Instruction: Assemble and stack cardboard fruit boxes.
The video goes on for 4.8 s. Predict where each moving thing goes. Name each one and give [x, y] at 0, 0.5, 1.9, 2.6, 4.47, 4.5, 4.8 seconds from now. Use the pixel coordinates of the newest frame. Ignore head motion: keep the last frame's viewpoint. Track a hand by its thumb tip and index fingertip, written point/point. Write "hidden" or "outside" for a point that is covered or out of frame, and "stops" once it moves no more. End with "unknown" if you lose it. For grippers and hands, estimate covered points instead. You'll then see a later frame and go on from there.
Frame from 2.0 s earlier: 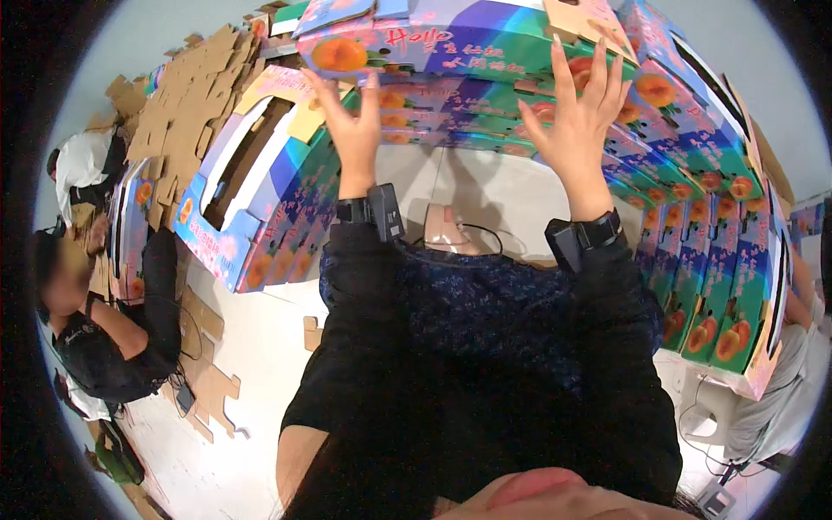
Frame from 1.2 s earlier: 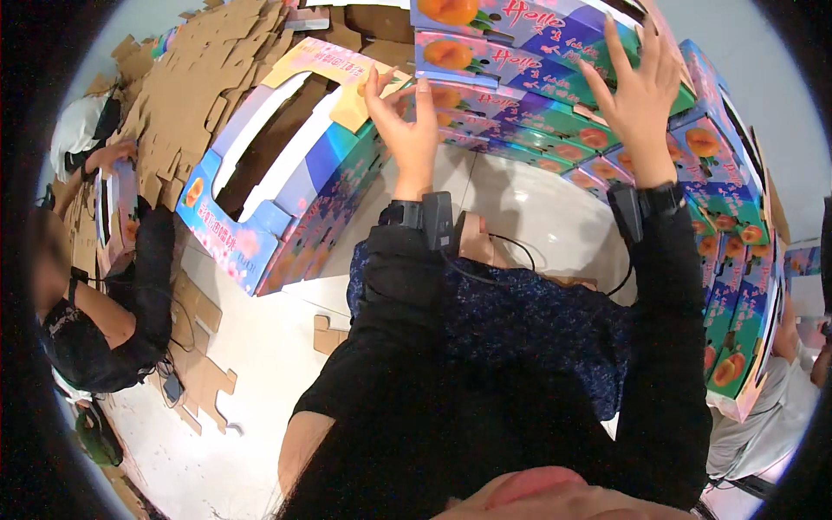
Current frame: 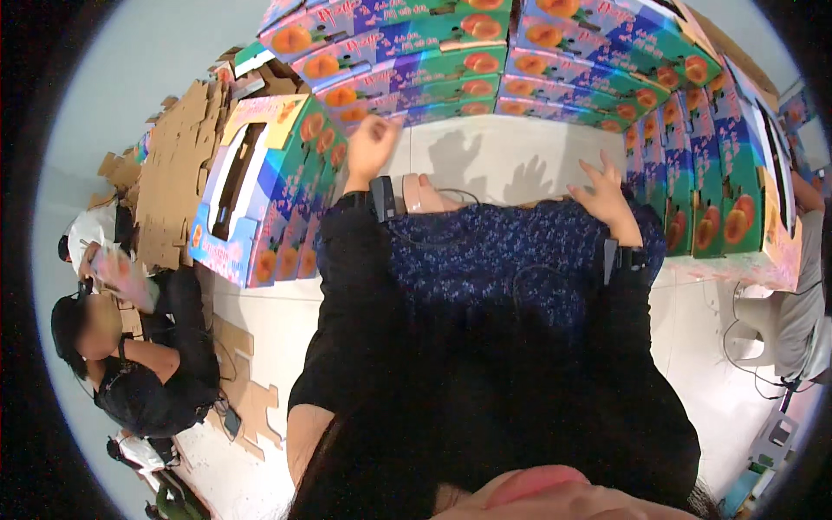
left hand: [395, 125]/[388, 129] [464, 203]/[459, 194] [197, 359]/[192, 371] [237, 230]/[209, 219] [270, 229]/[225, 214] stops
right hand: [572, 189]/[582, 162] [563, 200]/[570, 171] [569, 203]/[574, 182] [569, 202]/[573, 185] [566, 209]/[571, 195] stops

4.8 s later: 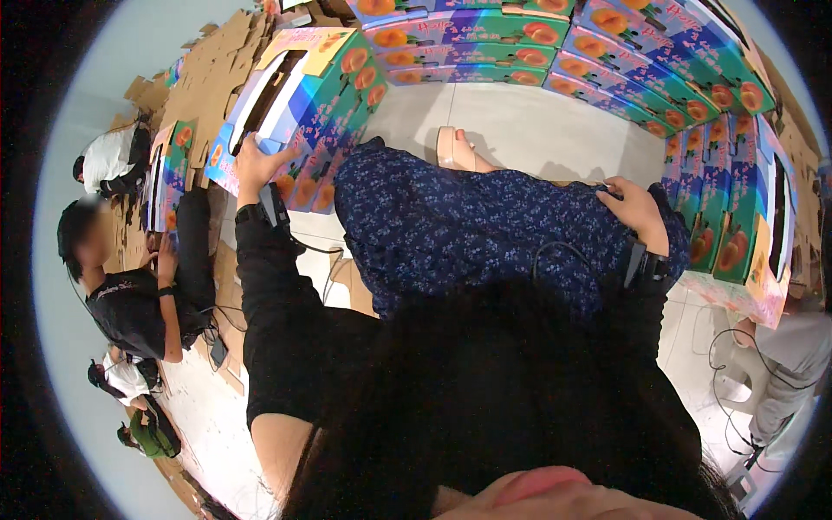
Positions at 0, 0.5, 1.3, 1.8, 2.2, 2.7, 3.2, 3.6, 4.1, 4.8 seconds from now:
left hand: [293, 152]/[252, 134] [292, 150]/[249, 135] [293, 152]/[252, 136] [295, 152]/[253, 138] [293, 156]/[254, 140] [292, 155]/[253, 140] [292, 160]/[255, 140] [293, 155]/[256, 137] [294, 156]/[256, 136] [254, 168]/[226, 170]

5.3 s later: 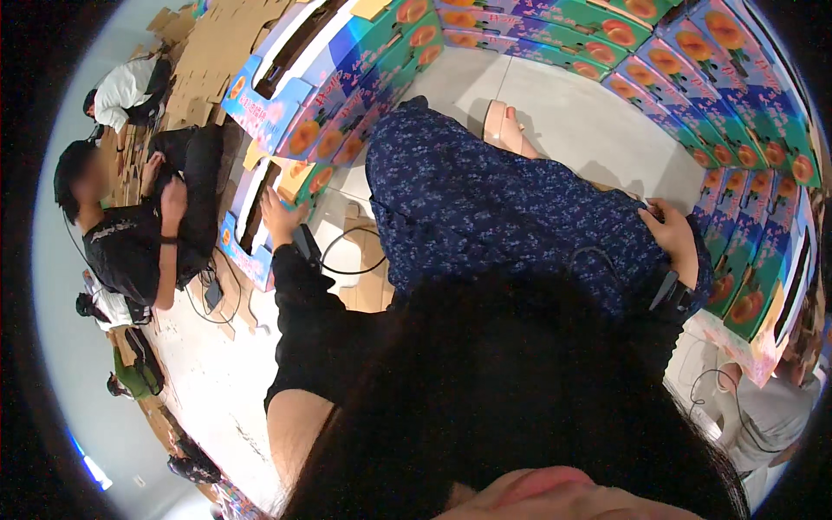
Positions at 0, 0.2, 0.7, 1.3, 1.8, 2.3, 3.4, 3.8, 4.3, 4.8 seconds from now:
colorful peach-print cardboard box: [264, 218] [261, 214] [255, 212] [245, 213] [239, 253] [164, 140] [311, 19] [316, 11] stops
left hand: [305, 203]/[265, 185] [313, 191]/[266, 171] [320, 193]/[277, 171] [301, 197]/[253, 194] [211, 223]/[194, 234] [223, 101]/[139, 106] outside outside outside outside

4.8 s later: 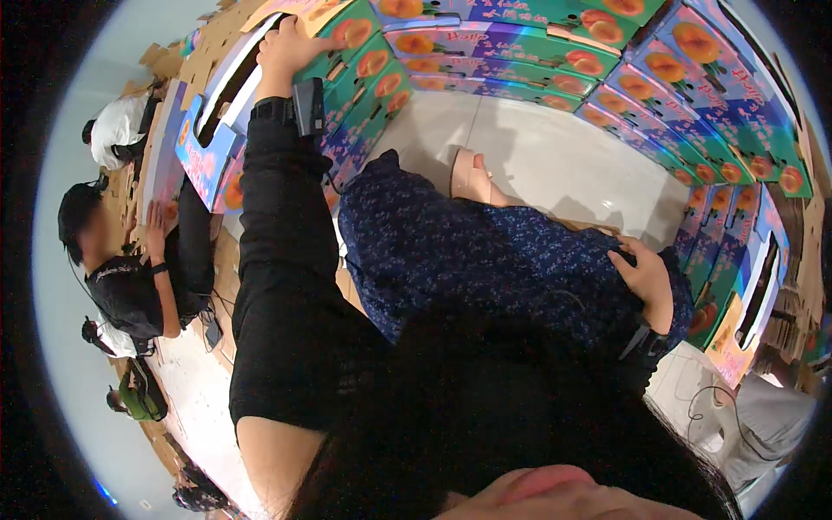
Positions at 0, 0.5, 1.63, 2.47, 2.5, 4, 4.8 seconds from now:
left hand: [337, 44]/[289, 17] [337, 44]/[287, 20] [353, 33]/[296, 23] stops
right hand: [614, 255]/[622, 237] [613, 254]/[622, 238] [610, 252]/[620, 243] [572, 38]/[574, 29] [573, 37]/[574, 28] [538, 30]/[535, 40] [517, 38]/[548, 31]

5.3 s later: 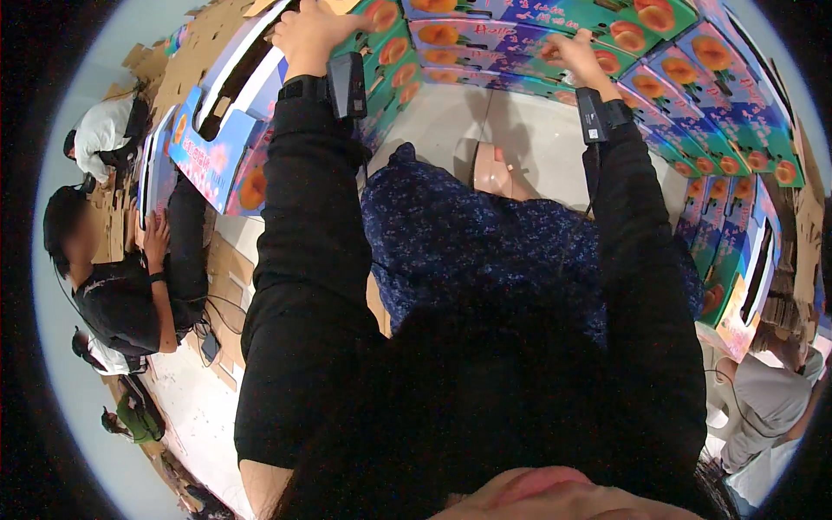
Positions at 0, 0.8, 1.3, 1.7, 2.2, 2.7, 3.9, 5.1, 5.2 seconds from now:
right hand: [546, 37]/[550, 39] [574, 74]/[572, 65] [526, 54]/[548, 56] [517, 56]/[548, 60] [518, 52]/[542, 57] [516, 53]/[548, 54] [548, 56]/[548, 55] [581, 230]/[585, 209] [581, 232]/[584, 210]

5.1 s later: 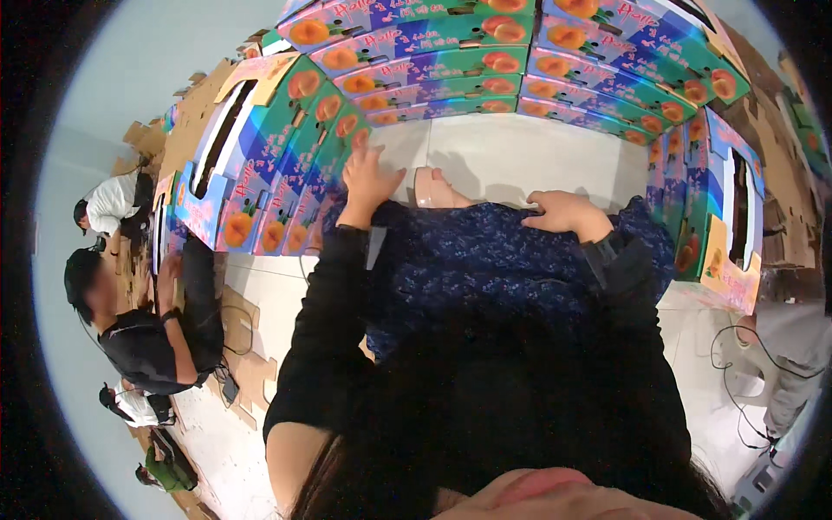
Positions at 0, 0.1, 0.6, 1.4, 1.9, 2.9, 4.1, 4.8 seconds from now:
colorful peach-print cardboard box: [657, 32] [657, 32] [657, 32] [636, 15] [632, 19] [706, 77] [747, 199] [744, 203]
left hand: [397, 172]/[375, 140] [396, 162]/[389, 157] [394, 165]/[390, 166] [394, 175]/[387, 175] [397, 179]/[390, 178] [405, 184]/[399, 183] [413, 188]/[405, 183] [415, 188]/[406, 184]
right hand: [527, 222]/[532, 203] [528, 224]/[531, 204] [563, 156]/[571, 133] [675, 46]/[702, 36] [685, 62]/[685, 12] [732, 144]/[751, 95] [734, 238]/[759, 215] [737, 219]/[761, 218]

